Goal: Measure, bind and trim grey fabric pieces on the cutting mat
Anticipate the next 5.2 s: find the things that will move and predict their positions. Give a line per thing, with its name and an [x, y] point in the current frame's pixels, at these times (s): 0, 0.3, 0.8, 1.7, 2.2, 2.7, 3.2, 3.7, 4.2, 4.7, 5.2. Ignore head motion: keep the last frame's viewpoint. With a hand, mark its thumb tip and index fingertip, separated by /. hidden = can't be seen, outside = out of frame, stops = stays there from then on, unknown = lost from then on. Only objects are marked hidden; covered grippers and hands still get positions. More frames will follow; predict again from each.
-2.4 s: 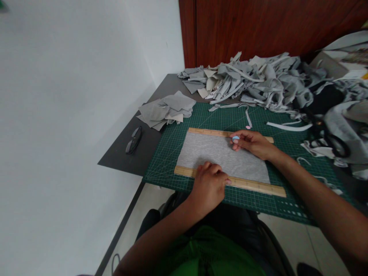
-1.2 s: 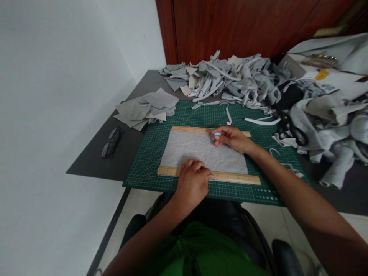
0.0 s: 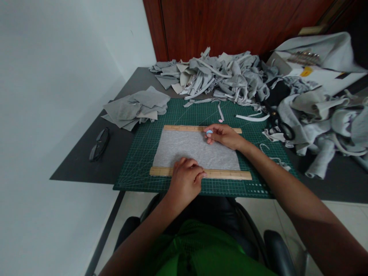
light blue tailor's chalk: [209, 132] [209, 132] [209, 133] [209, 133] [210, 134] [210, 159] [209, 163] [212, 168] [200, 177] [194, 178] hidden
left hand: [202, 173]/[204, 177] [202, 173]/[205, 177] [204, 174]/[204, 178] [202, 174]/[204, 179] [196, 173]/[203, 177] [196, 174]/[201, 177] [198, 175]/[199, 182] [192, 172]/[198, 177] [191, 177]/[195, 183] [190, 179]/[191, 184] [188, 162]/[198, 167]
right hand: [206, 136]/[204, 133] [206, 136]/[204, 133] [206, 137]/[204, 134] [206, 137]/[204, 134] [207, 137]/[208, 135] [207, 160]/[210, 159] [207, 164]/[211, 163] [213, 172]/[215, 170] [205, 180]/[196, 177] [205, 182]/[192, 180] [204, 184]/[191, 181]

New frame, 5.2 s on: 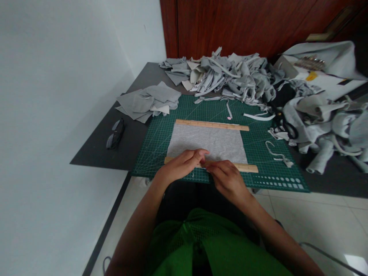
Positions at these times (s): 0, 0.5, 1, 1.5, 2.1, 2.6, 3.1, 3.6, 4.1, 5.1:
left hand: [204, 151]/[210, 158] [200, 147]/[208, 163] [202, 146]/[209, 159] [201, 146]/[208, 159] [200, 146]/[208, 158] [203, 148]/[210, 165] [208, 150]/[209, 166] [205, 148]/[204, 165] [207, 150]/[205, 166] [208, 151]/[208, 166]
right hand: [215, 172]/[203, 169] [210, 171]/[202, 170] [204, 169]/[201, 174] [206, 170]/[196, 165] [202, 169]/[195, 171] [220, 173]/[211, 174] [221, 172]/[212, 173] [206, 170]/[199, 172] [202, 171]/[199, 171] [239, 173]/[229, 174]

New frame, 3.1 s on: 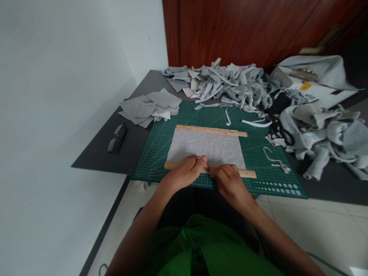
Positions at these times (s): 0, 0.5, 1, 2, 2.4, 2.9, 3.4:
left hand: [208, 155]/[209, 171] [205, 154]/[204, 170] [206, 155]/[205, 170] [208, 156]/[208, 171] [208, 156]/[208, 171] [208, 156]/[208, 171] [215, 163]/[209, 176]
right hand: [221, 177]/[212, 178] [205, 174]/[198, 177] [201, 176]/[199, 175] [238, 179]/[229, 179] [238, 181]/[228, 179] [245, 183]/[238, 180] [220, 176]/[217, 176]

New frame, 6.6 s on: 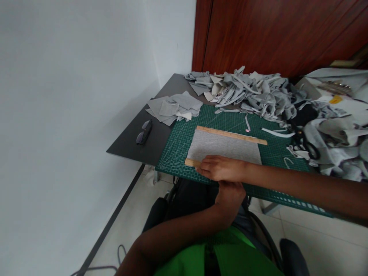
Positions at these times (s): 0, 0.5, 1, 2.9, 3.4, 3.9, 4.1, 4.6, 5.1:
light blue tailor's chalk: hidden hidden hidden hidden hidden [198, 158] [200, 144] [209, 143] [242, 166]
right hand: [202, 172]/[200, 175] [198, 169]/[195, 174] [202, 171]/[198, 174] [193, 168]/[189, 167] [185, 167]/[184, 168] [199, 160]/[194, 161] [200, 147]/[201, 145] [207, 144]/[206, 144] [242, 168]/[239, 166]

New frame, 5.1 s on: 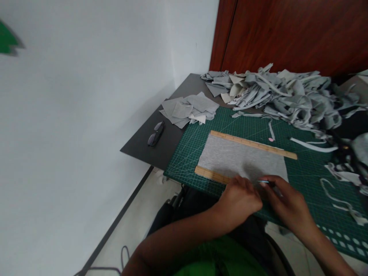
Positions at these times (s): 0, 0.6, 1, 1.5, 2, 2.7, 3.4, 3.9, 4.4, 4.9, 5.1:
light blue tailor's chalk: [263, 182] [265, 192] [263, 197] [264, 199] [269, 200] [271, 200] [271, 200] [282, 199] [311, 200] [334, 202] [316, 200]
wide wooden ruler: [240, 185] [241, 186] [240, 185] [240, 185] [246, 188] [247, 189] [247, 189] [247, 189] [251, 188] stops
left hand: [250, 194]/[247, 194] [253, 192]/[246, 189] [256, 195]/[245, 188] [258, 195]/[246, 189] [251, 189]/[244, 189] [250, 186]/[243, 187] [250, 186]/[243, 188] [248, 185]/[243, 188] [248, 182]/[243, 186] stops
right hand: [262, 184]/[259, 181] [270, 199]/[262, 192] [269, 200]/[260, 194] [269, 202]/[260, 196] [277, 203]/[266, 198] [278, 206]/[267, 199] [278, 205]/[266, 198] [283, 204]/[274, 196] [307, 200]/[302, 197] [331, 203]/[323, 201] [314, 200]/[309, 198]

